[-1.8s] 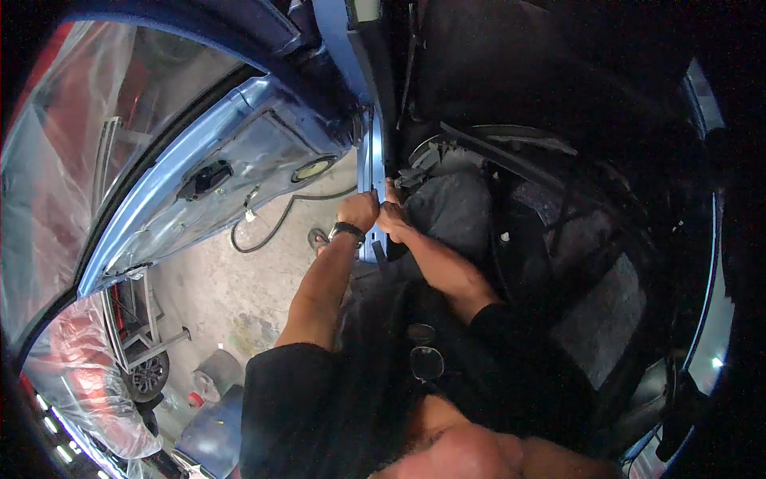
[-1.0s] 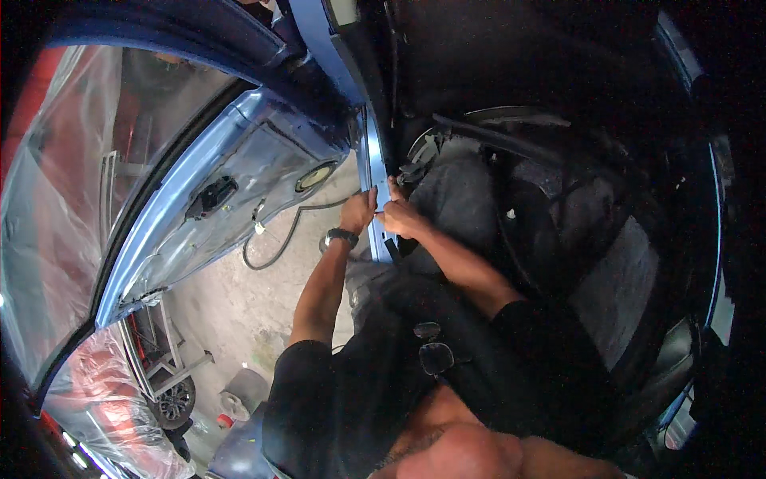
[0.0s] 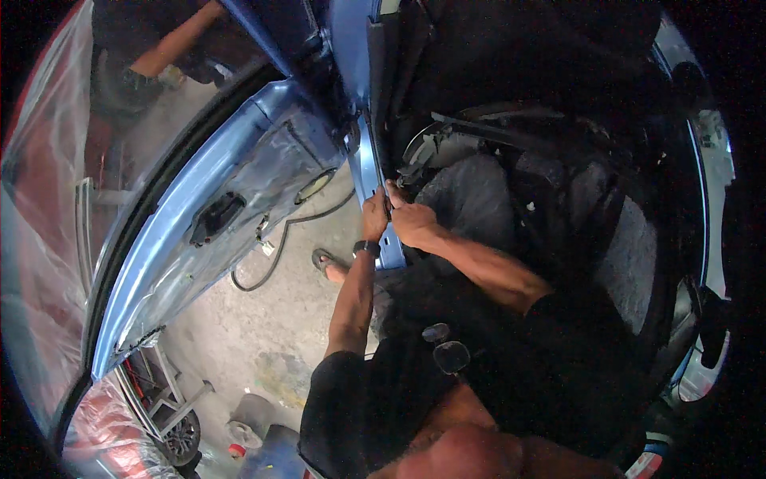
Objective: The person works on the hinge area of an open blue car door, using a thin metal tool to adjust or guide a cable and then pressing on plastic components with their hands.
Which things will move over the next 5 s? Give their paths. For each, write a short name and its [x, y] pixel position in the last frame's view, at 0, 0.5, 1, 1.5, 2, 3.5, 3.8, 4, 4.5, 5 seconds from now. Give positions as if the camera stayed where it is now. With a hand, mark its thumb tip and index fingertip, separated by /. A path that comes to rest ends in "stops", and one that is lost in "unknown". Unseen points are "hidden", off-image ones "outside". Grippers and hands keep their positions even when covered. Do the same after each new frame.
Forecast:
left hand: [378, 187]/[384, 208] [379, 188]/[380, 209] [373, 186]/[382, 204] [391, 193]/[381, 189] [385, 193]/[388, 198] [397, 200]/[389, 202] [405, 199]/[397, 188] [392, 216]/[379, 199] [399, 216]/[388, 214] [389, 213]/[379, 213]
right hand: [399, 221]/[398, 206] [390, 219]/[396, 214] [404, 177]/[383, 202] [392, 179]/[377, 190] [385, 185]/[382, 183] [388, 191]/[382, 192] [398, 183]/[391, 185] [394, 190]/[386, 191] [398, 179]/[388, 182] [398, 183]/[389, 188]

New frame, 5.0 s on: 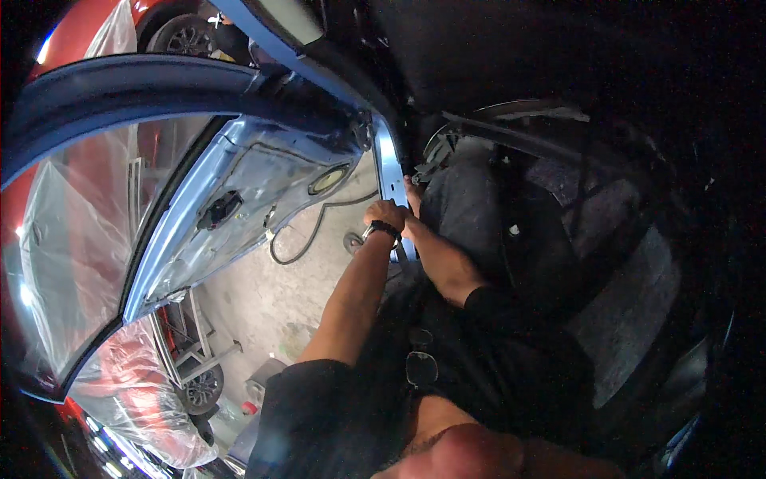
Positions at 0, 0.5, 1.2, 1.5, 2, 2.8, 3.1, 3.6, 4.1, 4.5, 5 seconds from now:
thin metal T-handle wrench: [379, 171] [384, 174] [378, 168] [384, 168] [377, 167] [385, 161] [400, 162] [387, 165] [380, 168] [385, 166] [375, 167]
left hand: [396, 211]/[389, 209] [394, 215]/[387, 215] [380, 202]/[379, 210] [382, 198]/[382, 201] [378, 191]/[390, 208] [358, 199]/[378, 192] [373, 213]/[387, 201] [379, 213]/[386, 219] [394, 207]/[381, 204] [396, 200]/[388, 204] [379, 190]/[383, 208]
right hand: [410, 182]/[404, 186] [412, 188]/[405, 194] [403, 210]/[406, 182] [402, 208]/[408, 180] [390, 217]/[398, 198] [393, 181]/[384, 186] [403, 179]/[400, 188] [389, 220]/[398, 209] [387, 205]/[396, 190] [398, 201]/[408, 176] [391, 220]/[397, 209]

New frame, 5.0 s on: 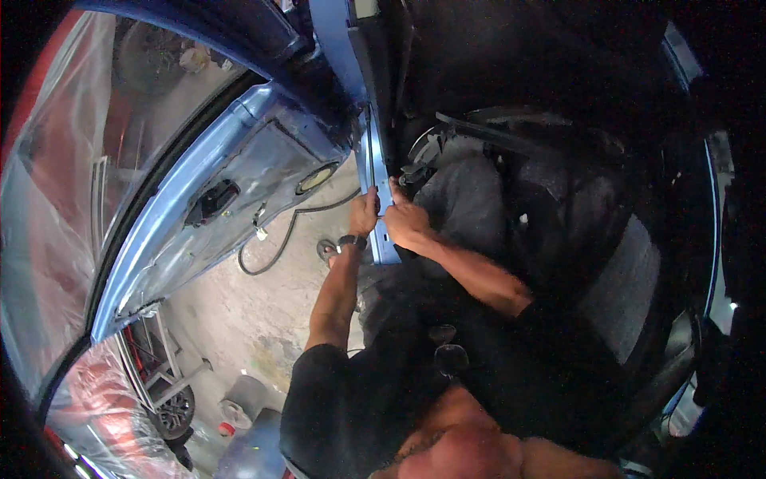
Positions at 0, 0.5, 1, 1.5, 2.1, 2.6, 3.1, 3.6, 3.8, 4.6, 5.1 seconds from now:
thin metal T-handle wrench: [371, 164] [376, 163] [388, 158] [374, 158] [374, 160] [374, 163] [378, 170] [373, 171] [376, 169] stops
left hand: [374, 187]/[377, 207] [379, 185]/[384, 189] [384, 178]/[378, 185] [411, 219]/[363, 199] [413, 219]/[367, 207] [382, 216]/[377, 209] [381, 211]/[379, 207] [336, 214]/[377, 206] [357, 210]/[343, 208] [395, 197]/[392, 196] [362, 196]/[377, 199]
right hand: [390, 217]/[395, 206] [389, 188]/[379, 199] [393, 180]/[383, 181] [382, 168]/[380, 194] [384, 168]/[379, 194] [374, 171]/[377, 191] [385, 198]/[394, 180] [391, 217]/[394, 183] [393, 216]/[399, 194] [387, 214]/[392, 208] [393, 176]/[384, 187]

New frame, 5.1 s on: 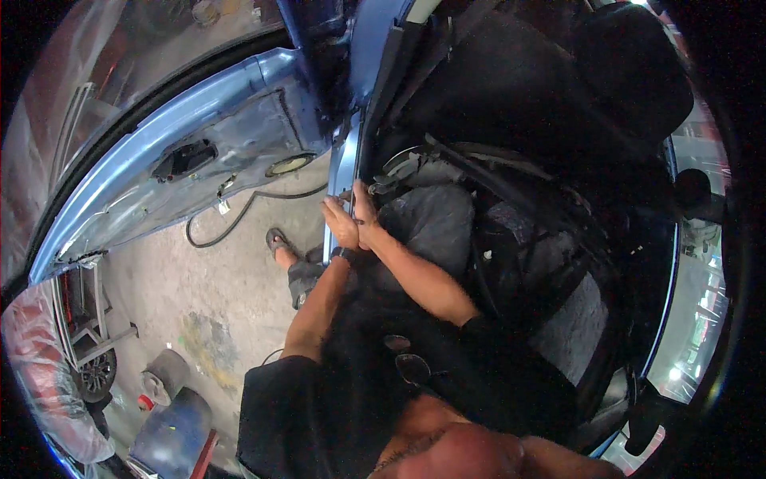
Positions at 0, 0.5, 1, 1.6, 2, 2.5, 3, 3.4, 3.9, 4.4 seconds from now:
left hand: [336, 193]/[348, 201] [364, 224]/[354, 212] [354, 222]/[346, 214] [326, 194]/[352, 208] [354, 206]/[361, 205] [357, 221]/[356, 203] [365, 211]/[362, 193] stops
right hand: [370, 182]/[357, 190] [358, 168]/[350, 185] [354, 198]/[358, 197] [361, 206]/[370, 198] [360, 208]/[362, 199] [353, 173]/[351, 180] [359, 163]/[355, 169] stops

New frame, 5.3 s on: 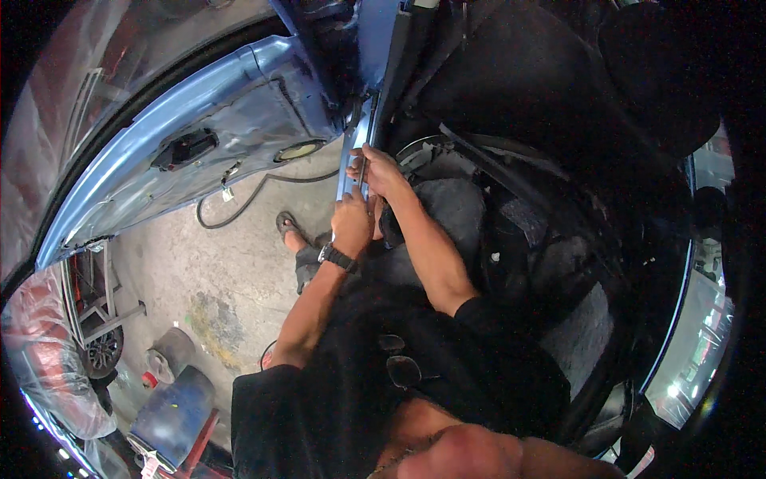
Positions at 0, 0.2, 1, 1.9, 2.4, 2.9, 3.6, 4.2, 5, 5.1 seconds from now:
thin metal T-handle wrench: [366, 144] [364, 144] [361, 156] [366, 161] [367, 156] [362, 151] [367, 152] stops
left hand: [372, 198]/[357, 193] [367, 201]/[353, 197] [365, 199]/[357, 194] [341, 197]/[325, 194] [373, 192]/[356, 188] [359, 182]/[347, 194] [387, 194]/[386, 183] [378, 182]/[367, 196] [373, 182]/[362, 192] [374, 183]/[360, 194]
right hand: [364, 144]/[353, 153] [363, 144]/[352, 152] [366, 183]/[365, 176] [355, 200]/[352, 183] [354, 193]/[365, 172] [361, 210]/[373, 184] [374, 188]/[383, 185] [375, 202]/[384, 212] [378, 192]/[380, 210] [382, 187]/[377, 206]

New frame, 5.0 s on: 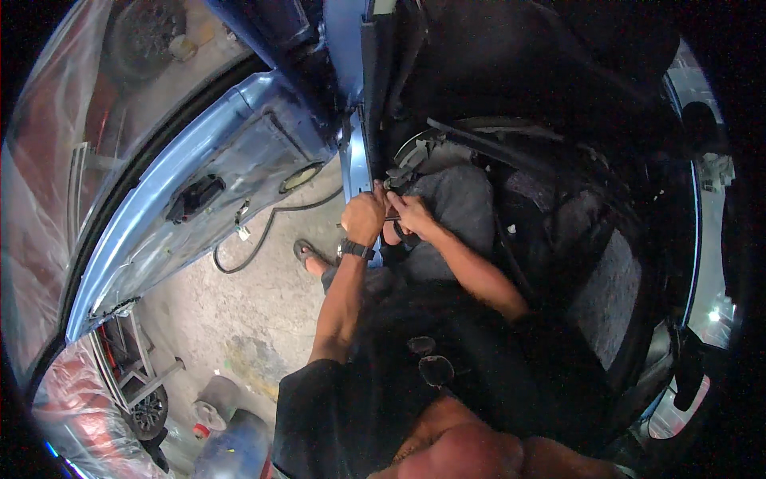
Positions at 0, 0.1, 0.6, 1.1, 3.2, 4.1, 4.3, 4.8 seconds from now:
left hand: [378, 190]/[370, 202] [379, 190]/[368, 204] [372, 190]/[365, 204] [363, 181]/[376, 192] [371, 200]/[351, 186] [365, 183]/[367, 204] [364, 185]/[363, 193] [365, 178]/[373, 191]
right hand: [386, 198]/[391, 214] [388, 192]/[387, 211] [380, 215]/[383, 185] [381, 192]/[378, 202] [368, 216]/[361, 204] [369, 214]/[375, 212] [364, 210]/[370, 205] [370, 195]/[376, 187]

